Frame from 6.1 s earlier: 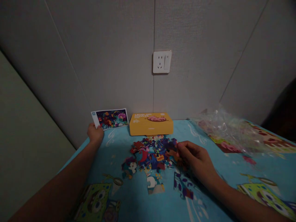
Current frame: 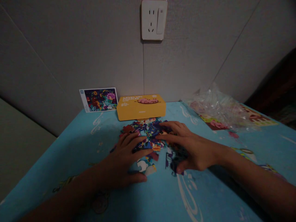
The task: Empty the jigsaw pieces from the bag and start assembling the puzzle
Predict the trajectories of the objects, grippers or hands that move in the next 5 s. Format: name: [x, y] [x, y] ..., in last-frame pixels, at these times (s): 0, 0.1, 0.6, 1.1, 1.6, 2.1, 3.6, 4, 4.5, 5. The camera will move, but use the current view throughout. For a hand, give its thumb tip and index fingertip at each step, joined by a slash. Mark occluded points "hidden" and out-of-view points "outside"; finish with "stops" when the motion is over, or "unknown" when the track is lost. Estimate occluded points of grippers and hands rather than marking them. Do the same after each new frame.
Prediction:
red, blue and orange jigsaw piece: [155, 150] [155, 150] [155, 150] [151, 150] [150, 164] [149, 167] [140, 184] stops
peach and maroon jigsaw piece: hidden hidden hidden [167, 128] [167, 128] [167, 128] [166, 128] [153, 163] [151, 157] [150, 154]
left hand: [145, 180]/[153, 152] [142, 171]/[149, 146] [136, 150]/[139, 135] [145, 157]/[146, 146] [134, 153]/[142, 157] [145, 182]/[146, 154] [140, 162]/[142, 163] [143, 162]/[148, 155] [143, 166]/[144, 164] [145, 163]/[145, 160]
right hand: [171, 171]/[156, 138] [172, 166]/[159, 130] [164, 140]/[160, 125] [152, 156]/[147, 141] [160, 172]/[149, 155] [159, 175]/[147, 156] [170, 129]/[168, 129] [156, 157]/[151, 146] [162, 147]/[156, 141] [156, 159]/[149, 147]

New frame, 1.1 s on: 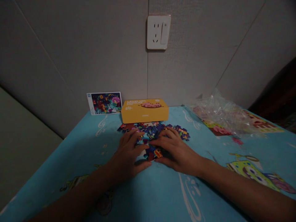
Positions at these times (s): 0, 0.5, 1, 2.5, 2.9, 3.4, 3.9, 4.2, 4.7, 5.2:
red, blue and orange jigsaw piece: [154, 153] [152, 167] [152, 170] [143, 186] [143, 186] [143, 186] [143, 186] [143, 186] [145, 176] [142, 169]
peach and maroon jigsaw piece: [171, 132] [171, 132] [171, 132] [168, 132] [156, 166] [154, 160] [153, 156] [165, 136] [162, 139] [159, 166]
left hand: [148, 161]/[149, 149] [137, 155]/[145, 160] [147, 186]/[149, 157] [142, 164]/[145, 166] [146, 165]/[151, 158] [146, 169]/[147, 167] [148, 166]/[148, 163] [142, 210]/[149, 165] [149, 200]/[145, 165] [149, 189]/[142, 163]
right hand: [155, 159]/[150, 145] [162, 175]/[152, 158] [161, 178]/[150, 159] [172, 133]/[171, 133] [159, 160]/[154, 149] [165, 150]/[159, 144] [159, 163]/[152, 150] [169, 135]/[166, 130] [168, 134]/[166, 135] [162, 158]/[162, 162]

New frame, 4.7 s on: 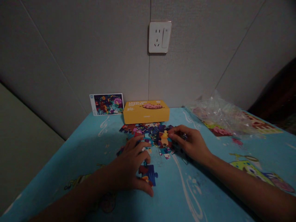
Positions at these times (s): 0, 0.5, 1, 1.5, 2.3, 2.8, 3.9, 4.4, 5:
red, blue and orange jigsaw piece: [148, 175] [145, 168] [149, 173] hidden hidden hidden hidden hidden hidden
peach and maroon jigsaw piece: [164, 139] [161, 165] [178, 129] hidden hidden hidden hidden hidden hidden
yellow jigsaw piece: hidden hidden hidden [171, 127] [166, 120] stops
left hand: [152, 198]/[147, 165] [152, 188]/[145, 162] [152, 170]/[154, 167] [139, 145]/[136, 131] [141, 153]/[142, 141] [140, 151]/[143, 145] [128, 133]/[130, 131] [143, 154]/[148, 139] [137, 144]/[139, 139]
right hand: [170, 134]/[168, 135] [165, 158]/[165, 161] [180, 122]/[180, 124] [173, 137]/[170, 125] [175, 127]/[176, 126] [160, 146]/[157, 137] [166, 139]/[164, 133] [159, 154]/[151, 138] [158, 154]/[152, 141]

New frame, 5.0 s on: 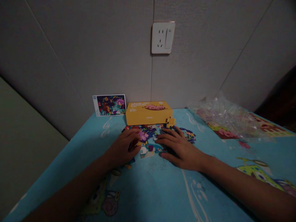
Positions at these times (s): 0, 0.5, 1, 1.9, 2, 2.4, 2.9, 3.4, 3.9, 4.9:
teal and white jigsaw piece: [158, 149] [160, 157] [176, 162] stops
left hand: [140, 146]/[142, 141] [141, 147]/[145, 138] [133, 131]/[136, 130] [140, 151]/[144, 141] [140, 151]/[144, 141] [140, 151]/[144, 141] [141, 150]/[144, 142] [142, 150]/[145, 141] [142, 150]/[145, 140] [159, 159]/[154, 155]
right hand: [161, 156]/[154, 143] [160, 162]/[155, 148] [168, 136]/[172, 134] [175, 142]/[167, 129] [174, 140]/[166, 130] [179, 127]/[174, 123] [166, 148]/[163, 130] [169, 134]/[165, 130] [172, 135]/[164, 126] [169, 149]/[158, 137]

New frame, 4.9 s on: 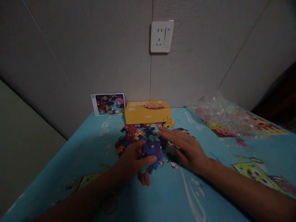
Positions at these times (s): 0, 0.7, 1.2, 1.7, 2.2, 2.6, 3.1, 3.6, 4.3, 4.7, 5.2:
handful of colorful jigsaw pieces: [152, 154] [153, 155] [151, 155] [154, 155] [154, 157] [148, 149] [147, 156] [149, 157] [149, 150] [149, 150] [145, 150]
dark blue and teal jigsaw piece: hidden hidden hidden hidden hidden hidden hidden hidden hidden [173, 164] [178, 171]
purple and peach jigsaw piece: hidden hidden hidden hidden hidden hidden hidden hidden [154, 155] [155, 152] [158, 149]
left hand: [158, 157]/[152, 153] [156, 160]/[151, 152] [156, 162]/[152, 155] [158, 161]/[153, 155] [159, 165]/[156, 151] [150, 152]/[148, 140] [154, 155]/[151, 149] [153, 153]/[154, 146] [155, 161]/[149, 138] [154, 159]/[149, 138] [153, 156]/[149, 139]
right hand: [168, 148]/[157, 135] [165, 154]/[158, 135] [164, 160]/[154, 139] [160, 164]/[153, 137] [160, 168]/[152, 148] [159, 155]/[159, 133] [170, 140]/[170, 130] [170, 143]/[162, 133] [159, 164]/[155, 137] [161, 154]/[159, 144] [164, 150]/[167, 152]

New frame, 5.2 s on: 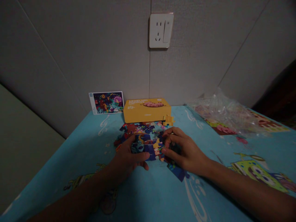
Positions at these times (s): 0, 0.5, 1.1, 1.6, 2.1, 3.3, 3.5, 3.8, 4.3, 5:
handful of colorful jigsaw pieces: [144, 149] [144, 148] [145, 149] [145, 149] [142, 147] [141, 146] [141, 146] [139, 144] [122, 127] [128, 129]
purple and peach jigsaw piece: [157, 148] [165, 145] [160, 154] [167, 135] hidden hidden hidden hidden hidden hidden
purple and orange jigsaw piece: hidden hidden hidden hidden hidden [155, 153] [155, 154] [153, 163] [153, 166] [152, 170]
left hand: [153, 155]/[149, 138] [153, 155]/[147, 139] [156, 157]/[149, 142] [153, 158]/[148, 138] [155, 156]/[148, 137] [154, 149]/[146, 140] [154, 149]/[147, 142] [152, 148]/[145, 138] [131, 133]/[124, 118] [132, 139]/[139, 130]
right hand: [163, 149]/[167, 151] [172, 143]/[172, 153] [162, 153]/[167, 160] [170, 132]/[171, 140] [162, 153]/[158, 144] [164, 156]/[159, 142] [161, 164]/[157, 139] [162, 158]/[162, 160] [160, 175]/[154, 159] [159, 175]/[152, 170]

